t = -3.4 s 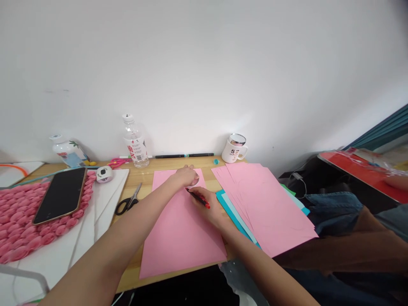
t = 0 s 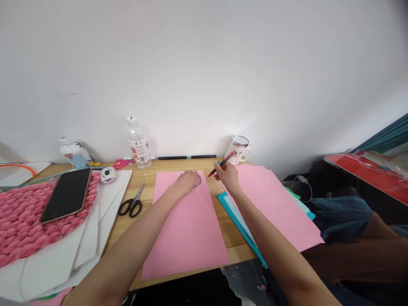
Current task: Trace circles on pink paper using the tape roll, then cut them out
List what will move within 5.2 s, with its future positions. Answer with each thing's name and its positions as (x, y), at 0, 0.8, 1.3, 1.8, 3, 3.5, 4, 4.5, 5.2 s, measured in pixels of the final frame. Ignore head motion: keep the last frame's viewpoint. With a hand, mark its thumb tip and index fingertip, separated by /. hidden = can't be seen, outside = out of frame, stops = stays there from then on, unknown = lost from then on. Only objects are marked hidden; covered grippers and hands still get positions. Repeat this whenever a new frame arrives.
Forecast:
black pen with red ends: (221, 164) (231, 215) (233, 214) (220, 179) (196, 175) (210, 177) (222, 186) (238, 194) (218, 190)
thin clear tape roll: (193, 180) (192, 188) (195, 202) (196, 202) (195, 200) (196, 201) (196, 202) (197, 202) (199, 198)
left hand: (191, 184)/(195, 185) (190, 197)/(191, 200) (195, 212)/(195, 216) (200, 209)/(207, 206) (193, 207)/(206, 203) (196, 206)/(205, 205) (204, 207)/(205, 207) (204, 209)/(207, 207) (204, 205)/(201, 209)
right hand: (215, 166)/(216, 172) (222, 213)/(219, 211) (223, 211)/(222, 209) (213, 179)/(216, 178) (194, 179)/(194, 173) (207, 181)/(209, 175) (216, 190)/(221, 185) (229, 196)/(232, 194) (212, 200)/(211, 204)

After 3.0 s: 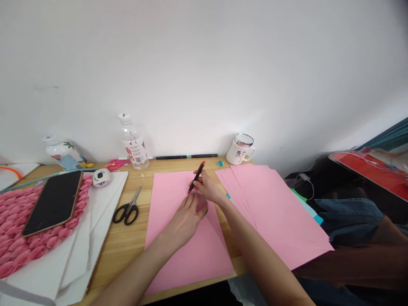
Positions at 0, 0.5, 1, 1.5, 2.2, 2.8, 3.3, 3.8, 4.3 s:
black pen with red ends: (196, 178) (212, 179) (225, 190) (243, 200) (221, 194) (219, 191) (218, 193) (218, 193) (230, 196)
left hand: (194, 213)/(208, 208) (197, 212)/(206, 210) (206, 213)/(207, 213) (206, 215)/(208, 212) (206, 211)/(202, 215) (205, 211)/(202, 214) (205, 210)/(203, 213) (205, 210)/(203, 213) (204, 215)/(202, 217)
right hand: (195, 182)/(194, 175) (208, 183)/(211, 178) (219, 194)/(224, 188) (233, 202)/(237, 200) (215, 205)/(214, 210) (213, 204)/(213, 209) (211, 203)/(213, 209) (211, 203)/(214, 210) (222, 200)/(222, 205)

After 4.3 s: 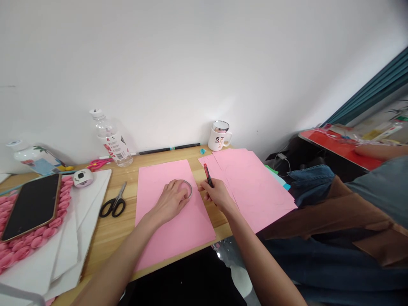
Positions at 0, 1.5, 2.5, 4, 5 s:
black pen with red ends: (208, 178) (212, 203) (210, 187) (209, 197) (208, 203)
left hand: (186, 198)/(185, 201) (183, 194)/(188, 191) (187, 195)/(191, 190) (186, 196)/(193, 193) (188, 195)/(190, 195)
right hand: (202, 183)/(202, 187) (206, 198)/(198, 204) (201, 187)/(198, 186) (201, 194)/(197, 191) (200, 201)/(196, 198)

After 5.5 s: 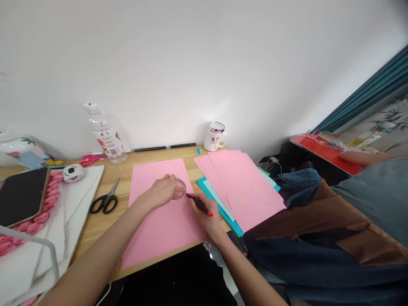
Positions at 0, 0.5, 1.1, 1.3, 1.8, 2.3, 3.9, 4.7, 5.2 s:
black pen with red ends: (200, 204) (182, 224) (183, 219) (194, 214) (172, 222) (207, 206) (144, 193) (171, 163) (195, 176)
right hand: (192, 201)/(188, 196) (176, 217)/(171, 210) (178, 218)/(168, 211) (190, 215)/(179, 207) (174, 225)/(161, 210) (196, 203)/(193, 196) (152, 198)/(150, 198) (171, 171)/(172, 168) (193, 174)/(195, 181)

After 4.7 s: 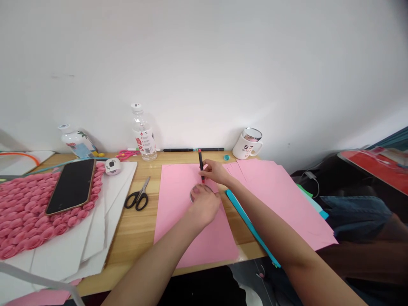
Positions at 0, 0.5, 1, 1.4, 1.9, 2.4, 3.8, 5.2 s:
black pen with red ends: (201, 166) (231, 185) (228, 203) (226, 203) (225, 205) (223, 187) (161, 170) (206, 207)
thin clear tape roll: (201, 195) (204, 196) (204, 196) (175, 193) (174, 198) stops
left hand: (205, 208)/(210, 198) (197, 204)/(209, 200) (199, 206)/(204, 210) (166, 206)/(172, 208) (168, 212)/(173, 210) (172, 213)/(184, 204) (169, 213)/(187, 200) (181, 203)/(183, 205)
right hand: (201, 174)/(202, 171) (230, 183)/(229, 190) (225, 203)/(223, 204) (223, 204)/(221, 204) (221, 205)/(221, 206) (217, 190)/(219, 188) (161, 178)/(160, 173) (195, 202)/(193, 205)

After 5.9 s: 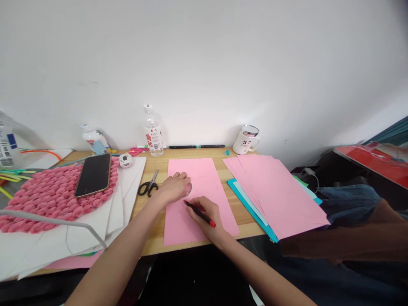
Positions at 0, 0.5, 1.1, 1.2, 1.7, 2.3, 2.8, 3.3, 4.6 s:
black pen with red ends: (200, 213) (190, 211) (199, 219) (195, 220) (168, 216) (218, 180) (164, 170) (153, 184) (208, 182)
left hand: (185, 191)/(187, 189) (184, 193)/(187, 187) (185, 193)/(188, 185) (185, 193)/(188, 185) (184, 192)/(189, 185) (186, 189)/(190, 188) (186, 195)/(194, 185) (193, 197)/(196, 190) (188, 193)/(190, 184)
right hand: (190, 208)/(188, 205) (184, 209)/(177, 207) (191, 212)/(185, 208) (188, 215)/(182, 209) (174, 209)/(169, 203) (206, 181)/(206, 184) (165, 177)/(161, 174) (157, 190)/(157, 188) (209, 181)/(206, 179)

